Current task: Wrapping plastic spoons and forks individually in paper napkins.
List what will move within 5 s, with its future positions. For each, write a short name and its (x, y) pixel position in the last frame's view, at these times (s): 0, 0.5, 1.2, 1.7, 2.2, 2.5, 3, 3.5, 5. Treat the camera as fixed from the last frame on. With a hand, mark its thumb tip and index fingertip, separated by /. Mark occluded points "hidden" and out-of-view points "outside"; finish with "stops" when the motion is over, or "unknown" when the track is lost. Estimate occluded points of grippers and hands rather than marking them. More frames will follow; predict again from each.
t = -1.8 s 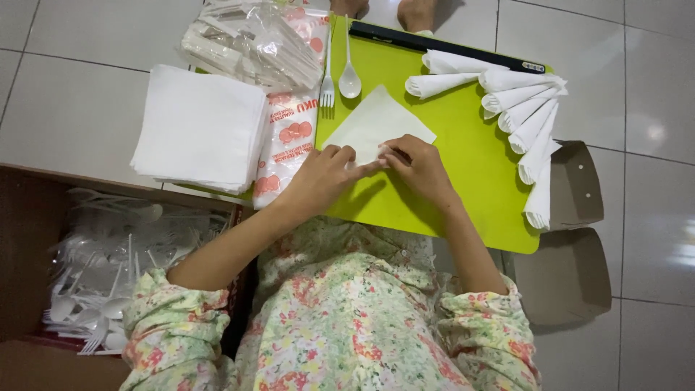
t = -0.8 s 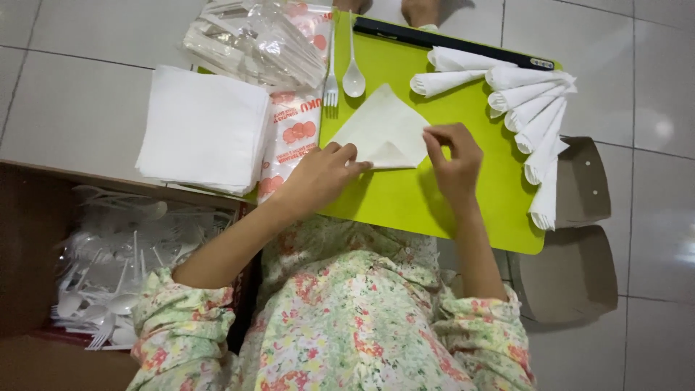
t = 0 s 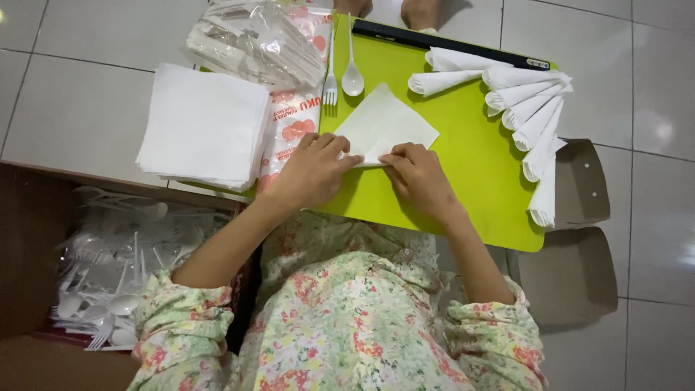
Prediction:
white paper napkin: (382, 128) (389, 136) (391, 140) (388, 139) (388, 139) (384, 137) (380, 145) (383, 140) (418, 145)
left hand: (340, 171)/(359, 158) (356, 153)/(359, 147) (356, 162)/(357, 136) (347, 138)/(347, 130) (343, 139)/(348, 128) (347, 145)/(350, 119) (345, 134)/(342, 132) (347, 140)/(354, 130) (371, 163)/(381, 161)
right hand: (384, 167)/(383, 165) (404, 164)/(402, 161) (415, 156)/(415, 154) (418, 154)/(416, 151) (418, 150)/(416, 150) (417, 149)/(418, 149) (418, 150)/(417, 150) (418, 150)/(418, 150) (488, 147)/(501, 122)

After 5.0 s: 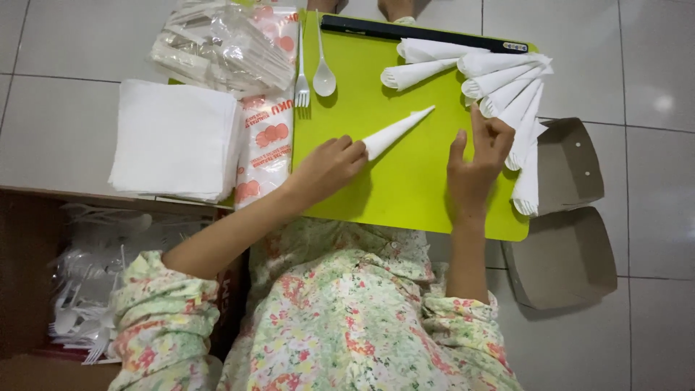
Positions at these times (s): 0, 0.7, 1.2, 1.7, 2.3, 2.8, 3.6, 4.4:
white paper napkin: (391, 135) (421, 95) (422, 88) (413, 79) stops
white paper napkin: (176, 138) (176, 138) (176, 138) (176, 138) (167, 127) (164, 137) (333, 127) (358, 180)
left hand: (350, 157)/(359, 154) (378, 118)/(388, 116) (382, 105)/(396, 95) (278, 143)/(278, 110) (201, 172)/(196, 170) (181, 171)/(172, 168) (265, 136)/(253, 99) (372, 209)/(363, 176)
right hand: (461, 131)/(471, 105) (459, 133)/(464, 110) (455, 137)/(457, 115) (360, 147)/(354, 133) (247, 150)/(227, 144) (220, 145)/(219, 145) (370, 115)/(374, 109) (346, 102)/(340, 84)

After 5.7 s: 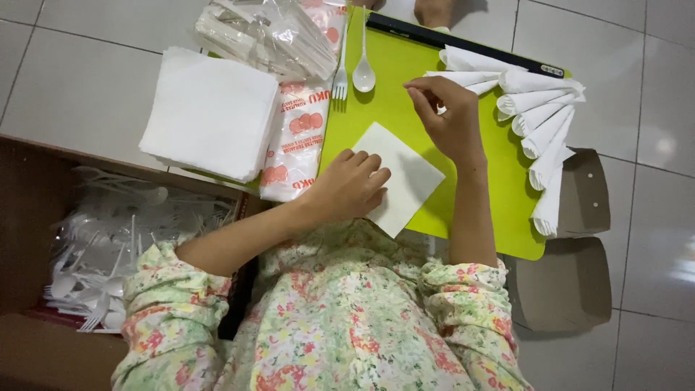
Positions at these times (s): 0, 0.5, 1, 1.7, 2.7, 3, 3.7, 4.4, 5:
white paper napkin: (389, 178) (388, 162) (383, 158) (383, 158) (383, 158) (383, 158) (383, 158) (392, 136) (383, 130)
white plastic spoon: (364, 62) (364, 62) (357, 58) (387, 82) (354, 101) (370, 79) (380, 143) (380, 153) (378, 156)
white plastic fork: (341, 67) (341, 67) (335, 64) (382, 86) (355, 106) (371, 83) (381, 145) (380, 154) (378, 159)
left hand: (378, 193)/(381, 175) (390, 193)/(387, 167) (345, 108)/(348, 100) (342, 108)/(345, 99) (331, 96)/(316, 60) (346, 105)/(340, 74) (361, 137)/(370, 138) (361, 147)/(364, 145) (359, 152)/(363, 149)
right hand: (410, 89)/(406, 87) (413, 92)/(407, 89) (370, 96)/(363, 83) (369, 105)/(361, 104) (385, 124)/(368, 105) (397, 104)/(384, 87) (391, 151)/(390, 141) (416, 162)/(421, 152) (422, 155)/(417, 151)

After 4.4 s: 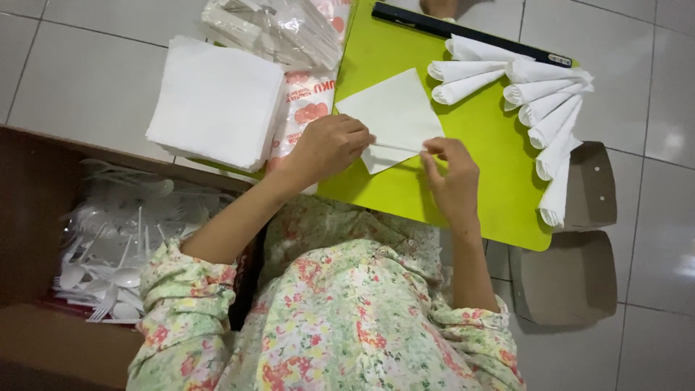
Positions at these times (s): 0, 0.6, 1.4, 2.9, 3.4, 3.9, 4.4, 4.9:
white paper napkin: (393, 119) (384, 114) (388, 114) (389, 117) (383, 110) (385, 106) (395, 115) (405, 111)
left hand: (364, 140)/(367, 138) (362, 146)/(365, 142) (359, 143)/(366, 137) (354, 145)/(368, 137) (354, 142)/(370, 133) (352, 147)/(366, 141) (342, 149)/(347, 134) (353, 135)/(355, 118)
right hand: (418, 155)/(424, 144) (425, 148)/(419, 144) (423, 148)/(417, 142) (392, 173)/(388, 155) (391, 127)/(391, 121) (393, 154)/(390, 143) (406, 150)/(400, 149) (415, 148)/(414, 147)

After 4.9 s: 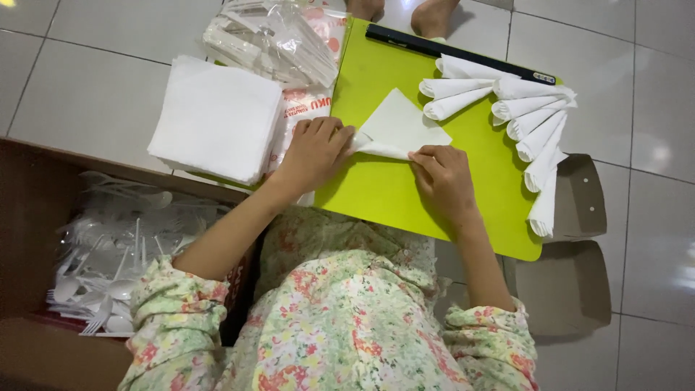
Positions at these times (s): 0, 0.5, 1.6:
white paper napkin: (397, 130) (395, 139) (394, 144)
right hand: (409, 161)/(408, 160) (418, 157)/(415, 156) (422, 160)/(422, 158)

